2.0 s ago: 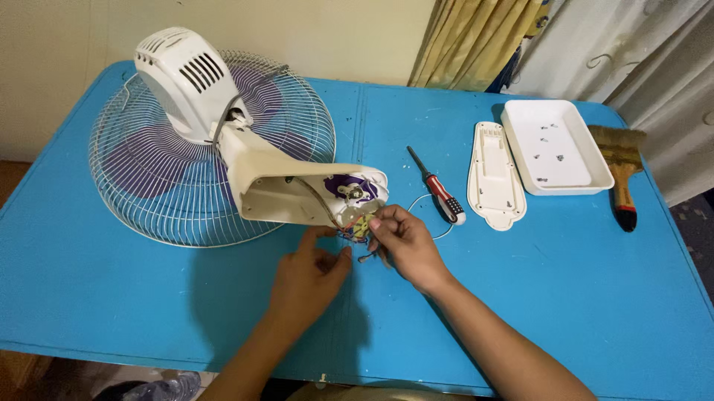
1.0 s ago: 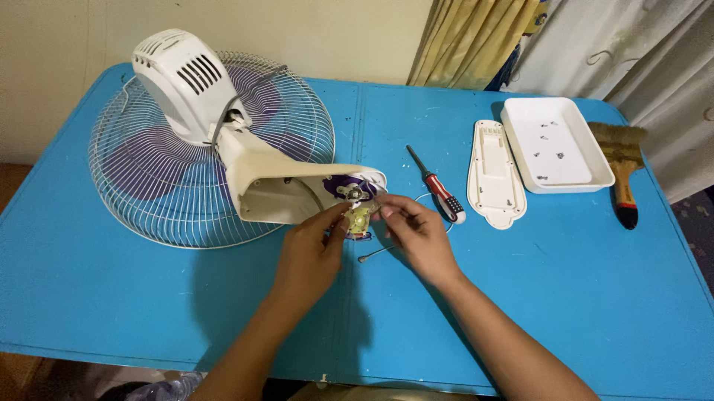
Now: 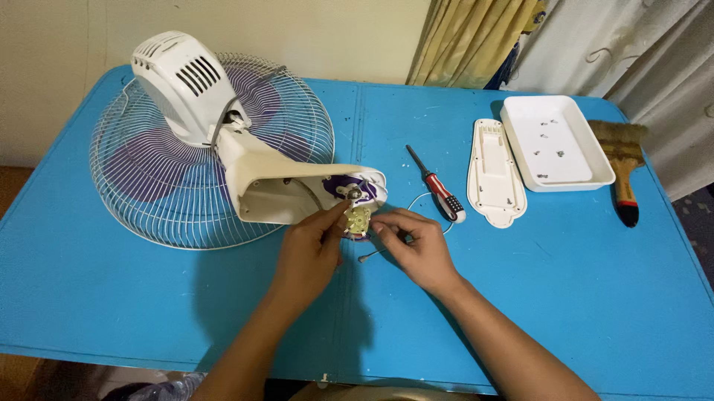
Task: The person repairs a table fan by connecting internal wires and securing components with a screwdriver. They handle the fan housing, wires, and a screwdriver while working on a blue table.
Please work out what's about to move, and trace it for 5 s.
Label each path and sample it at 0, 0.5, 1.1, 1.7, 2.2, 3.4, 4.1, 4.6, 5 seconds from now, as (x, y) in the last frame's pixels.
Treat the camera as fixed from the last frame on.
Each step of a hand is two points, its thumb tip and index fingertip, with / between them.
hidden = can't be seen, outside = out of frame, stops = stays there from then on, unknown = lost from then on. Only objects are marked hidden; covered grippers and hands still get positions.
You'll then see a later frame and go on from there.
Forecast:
yellowish fan switch with wires: (357, 222) (358, 221) (358, 224) (357, 224) (360, 229) (371, 217) (379, 212) (376, 216) (373, 217)
left hand: (344, 223)/(351, 201) (343, 223)/(350, 201) (345, 223)/(353, 204) (344, 222)/(353, 203) (346, 225)/(363, 203) (367, 253)/(338, 200) (306, 215)/(278, 184) (276, 194)/(279, 183) (281, 186)/(287, 187)
right hand: (379, 228)/(373, 222) (380, 225)/(377, 217) (377, 213)/(372, 211) (378, 225)/(364, 208) (374, 221)/(366, 209) (383, 217)/(377, 216) (393, 211)/(387, 210) (388, 215)/(382, 214) (384, 216)/(378, 217)

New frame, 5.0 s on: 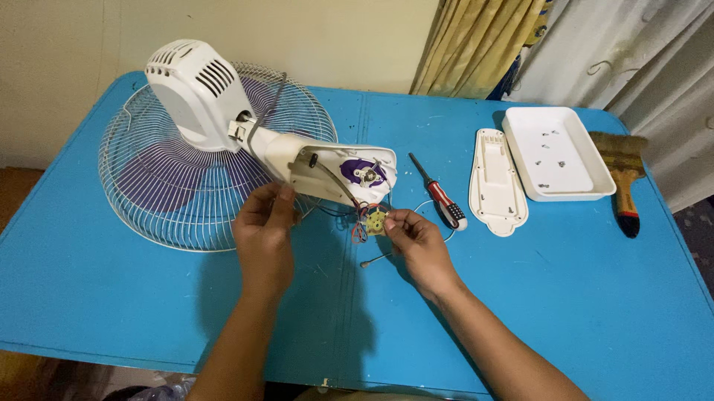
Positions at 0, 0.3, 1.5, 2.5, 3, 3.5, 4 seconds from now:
yellowish fan switch with wires: (376, 223) (377, 221) (386, 186) (390, 169) (390, 170) (385, 165) (389, 162)
left hand: (287, 191)/(293, 192) (305, 182)/(290, 189) (324, 176)/(328, 151) (351, 155)/(340, 138) (351, 140)/(351, 139) (355, 142)/(354, 145) (381, 164)/(354, 148)
right hand: (387, 222)/(381, 222) (389, 221)/(383, 220) (393, 189)/(388, 189) (396, 171)/(394, 169) (397, 174)/(394, 172) (393, 167)/(390, 165) (391, 165)/(387, 164)

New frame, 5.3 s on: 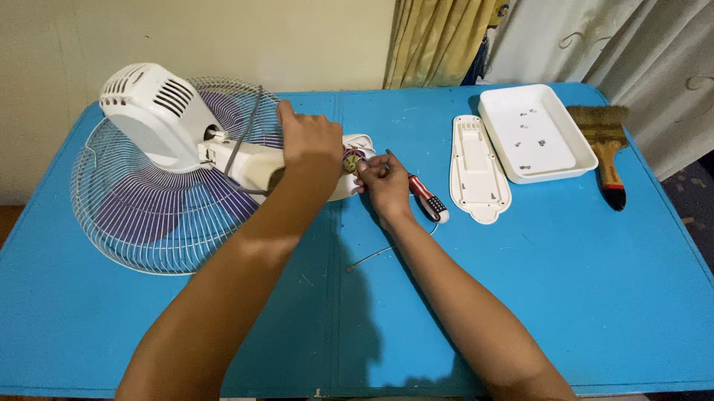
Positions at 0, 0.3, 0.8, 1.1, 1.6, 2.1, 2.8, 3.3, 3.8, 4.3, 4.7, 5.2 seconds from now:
white table fan with purple blades: (202, 164) (201, 164) (201, 163) (198, 162) (194, 161) (193, 161) (190, 160) (195, 164) (193, 163) (192, 162) (193, 161) (180, 168)
yellowish fan switch with wires: (351, 163) (350, 162) (349, 162) (346, 162) (341, 168) (340, 169) (338, 170) (337, 180) (340, 179) (336, 181) (333, 175) (318, 172)
left hand: (318, 147)/(318, 152) (321, 149)/(320, 150) (317, 151)/(316, 154) (316, 144)/(318, 150) (314, 146)/(315, 146) (315, 143)/(314, 148) (313, 155)/(312, 150) (322, 199)/(316, 170) (327, 190)/(323, 172) (320, 192)/(318, 168) (318, 188)/(310, 159) (303, 188)/(296, 166)
right hand: (361, 164)/(368, 163) (359, 163)/(365, 165) (358, 163)/(364, 166) (356, 163)/(363, 165) (350, 172)/(355, 169) (350, 173)/(364, 159) (346, 170)/(349, 161) (345, 181)/(350, 171) (344, 180)/(349, 168) (344, 183)/(350, 169) (347, 178)/(350, 161) (332, 188)/(333, 153)

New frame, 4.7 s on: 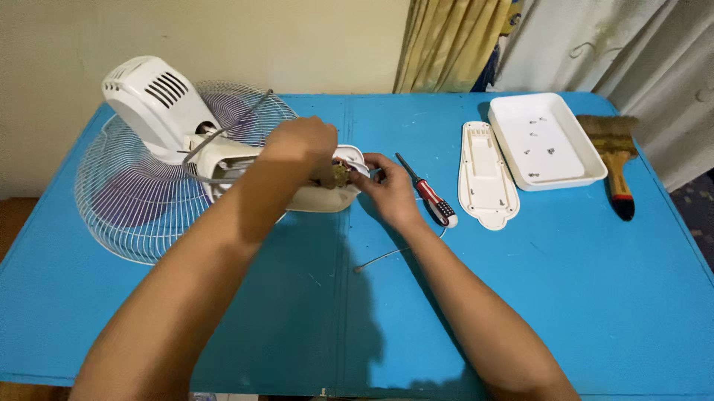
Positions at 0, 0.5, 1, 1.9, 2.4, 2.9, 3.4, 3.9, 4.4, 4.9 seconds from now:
yellowish fan switch with wires: (339, 175) (324, 171) (327, 171) stops
left hand: (324, 187)/(317, 159) (308, 186)/(303, 164) (311, 189)/(303, 160) (311, 187)/(301, 160) (313, 189)/(303, 160) (313, 191)/(303, 161) (315, 190)/(302, 159) stops
right hand: (353, 178)/(356, 162) (337, 187)/(340, 152) (335, 174)/(343, 150) (343, 178)/(344, 148) (336, 182)/(343, 150) (340, 178)/(346, 156) (349, 171)/(349, 154) (473, 186)/(476, 181) (473, 192)/(474, 190) (476, 189)/(482, 190)

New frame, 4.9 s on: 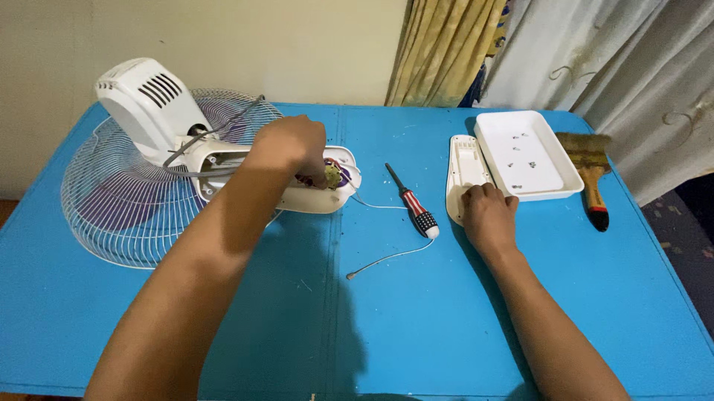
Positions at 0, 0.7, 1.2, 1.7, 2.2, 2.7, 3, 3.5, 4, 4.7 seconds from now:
right hand: (466, 197)/(472, 198) (347, 180)/(347, 180) stops

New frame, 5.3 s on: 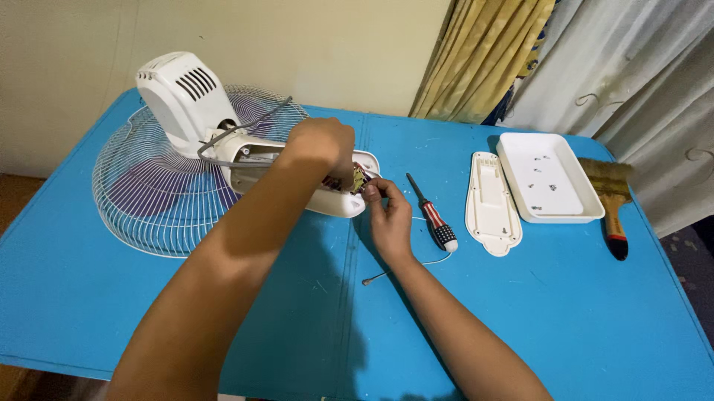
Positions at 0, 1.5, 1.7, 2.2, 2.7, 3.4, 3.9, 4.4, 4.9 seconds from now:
right hand: (369, 187)/(366, 186) (363, 192)/(364, 187) (362, 193)/(362, 190) (366, 194)/(365, 189) (357, 200)/(359, 193) (363, 203)/(364, 193) (359, 208)/(363, 196) (362, 207)/(361, 198) (369, 202)/(368, 196)

